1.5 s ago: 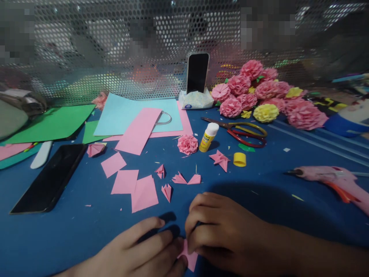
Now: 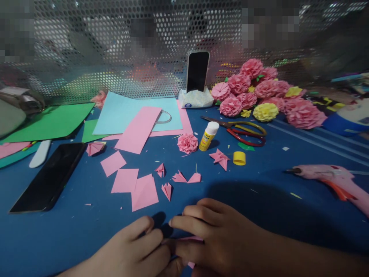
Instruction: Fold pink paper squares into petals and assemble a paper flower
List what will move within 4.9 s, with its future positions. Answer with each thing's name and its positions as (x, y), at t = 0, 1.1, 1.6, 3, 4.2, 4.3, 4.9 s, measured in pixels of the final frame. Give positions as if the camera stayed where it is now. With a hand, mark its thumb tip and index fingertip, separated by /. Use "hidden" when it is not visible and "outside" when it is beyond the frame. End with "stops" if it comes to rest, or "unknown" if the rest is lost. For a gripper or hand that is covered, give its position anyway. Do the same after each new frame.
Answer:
small pink paper square: (191, 244) (187, 251) (186, 250) (187, 223) (186, 217) stops
left hand: (176, 254)/(180, 256) (186, 252)/(179, 241) (175, 230)/(172, 241) (177, 269)/(186, 237) (181, 259)/(185, 233) stops
right hand: (186, 275)/(174, 246) (187, 236)/(195, 236) (193, 237)/(208, 243) (200, 215)/(206, 222) (193, 234)/(199, 223) (193, 233)/(198, 222) (193, 236)/(197, 221)

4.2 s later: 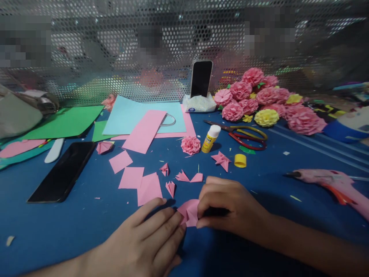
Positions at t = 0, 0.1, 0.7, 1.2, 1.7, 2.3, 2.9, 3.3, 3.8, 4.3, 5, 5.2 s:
small pink paper square: (189, 213) (189, 213) (188, 215) (188, 216) (192, 220) (191, 220) (189, 222) (190, 221) (187, 221) (191, 223) (196, 230) (196, 230)
left hand: (184, 250)/(188, 228) (183, 252)/(187, 229) (183, 250)/(187, 228) (182, 251)/(187, 227) (179, 252)/(190, 234) (180, 263)/(182, 237) (182, 275)/(184, 242) (181, 270)/(180, 240) (179, 276)/(183, 245) outside/(188, 245) outside/(204, 255) (187, 263)/(193, 228)
right hand: (196, 228)/(201, 219) (196, 227)/(200, 218) (196, 229)/(199, 217) (195, 228)/(196, 216) (196, 232)/(190, 215) (194, 230)/(188, 213) (196, 231)/(187, 219) (195, 228)/(189, 221) (200, 232)/(189, 227) (190, 237)/(194, 217) (191, 227)/(193, 228) (191, 224)/(192, 224)

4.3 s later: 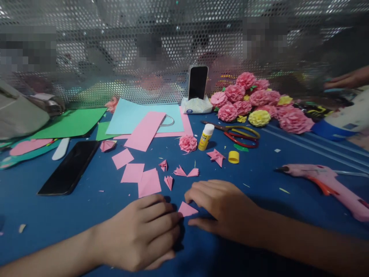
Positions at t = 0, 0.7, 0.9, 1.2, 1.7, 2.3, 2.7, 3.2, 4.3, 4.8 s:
small pink paper square: (187, 210) (192, 217) (192, 217) (192, 213) (189, 205) stops
left hand: (179, 252)/(185, 229) (186, 262)/(198, 237) (182, 241)/(189, 215) (182, 237)/(188, 216) (176, 214)/(187, 214) (177, 223)/(187, 210) (178, 226)/(186, 210) (179, 227)/(185, 212) (178, 226)/(186, 214) (179, 227)/(186, 210)
right hand: (186, 223)/(190, 207) (187, 214)/(189, 216) (187, 211)/(188, 213) (189, 207)/(189, 208) (196, 198)/(193, 208) (195, 201)/(196, 212) (194, 203)/(196, 213) (196, 203)/(196, 211) (197, 205)/(194, 212) (198, 206)/(193, 212)

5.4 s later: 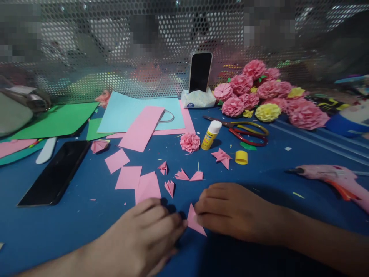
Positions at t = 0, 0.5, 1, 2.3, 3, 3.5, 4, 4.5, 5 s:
small pink paper square: (194, 222) (196, 220) (200, 236) (201, 238) (203, 241) (204, 240) (201, 235) stops
left hand: (181, 245)/(188, 230) (179, 246)/(190, 232) outside/(205, 273) (194, 234)/(200, 230) (203, 232)/(203, 241) (200, 229)/(200, 239) (196, 227)/(198, 239) (193, 221)/(190, 228) (195, 218)/(193, 220)
right hand: (203, 219)/(198, 221) (203, 217)/(197, 218) (207, 225)/(201, 231) (204, 240)/(204, 231) (204, 242)/(206, 236) (219, 269)/(211, 256) (216, 266)/(199, 251) (216, 263)/(201, 252) (215, 260)/(200, 251)

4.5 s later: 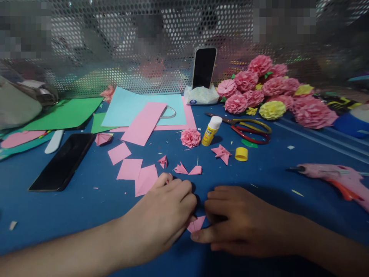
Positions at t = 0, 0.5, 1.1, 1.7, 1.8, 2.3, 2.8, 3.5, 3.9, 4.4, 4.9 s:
left hand: (190, 212)/(187, 218) (191, 208)/(189, 211) (181, 240)/(190, 231) (179, 234)/(195, 222) (183, 236)/(196, 224) (184, 233)/(195, 221) (183, 238)/(193, 227) (181, 245)/(198, 234) (181, 250)/(199, 237) (181, 248)/(198, 238) (181, 252)/(200, 240)
right hand: (210, 250)/(196, 240) (209, 248)/(195, 240) (208, 246)/(199, 241) (209, 245)/(196, 239) (210, 245)/(196, 239) (209, 243)/(195, 237) (210, 243)/(195, 238) (203, 222)/(200, 221) (199, 224)/(198, 224) (192, 231)/(196, 222) (187, 228)/(193, 221)

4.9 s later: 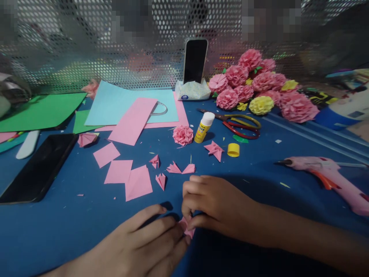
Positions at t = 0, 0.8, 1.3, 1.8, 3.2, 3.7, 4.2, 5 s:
left hand: (175, 258)/(194, 241) (180, 252)/(195, 237) (176, 252)/(195, 238) (174, 252)/(190, 236) (177, 249)/(195, 235) (179, 253)/(194, 238) (178, 245)/(194, 236) (179, 269)/(196, 244)
right hand: (181, 229)/(188, 221) (182, 229)/(189, 220) (186, 226)/(190, 222) (184, 227)/(189, 221) (188, 217)/(191, 216) (199, 238)/(192, 233) (202, 232)/(193, 228) (190, 242)/(185, 216)

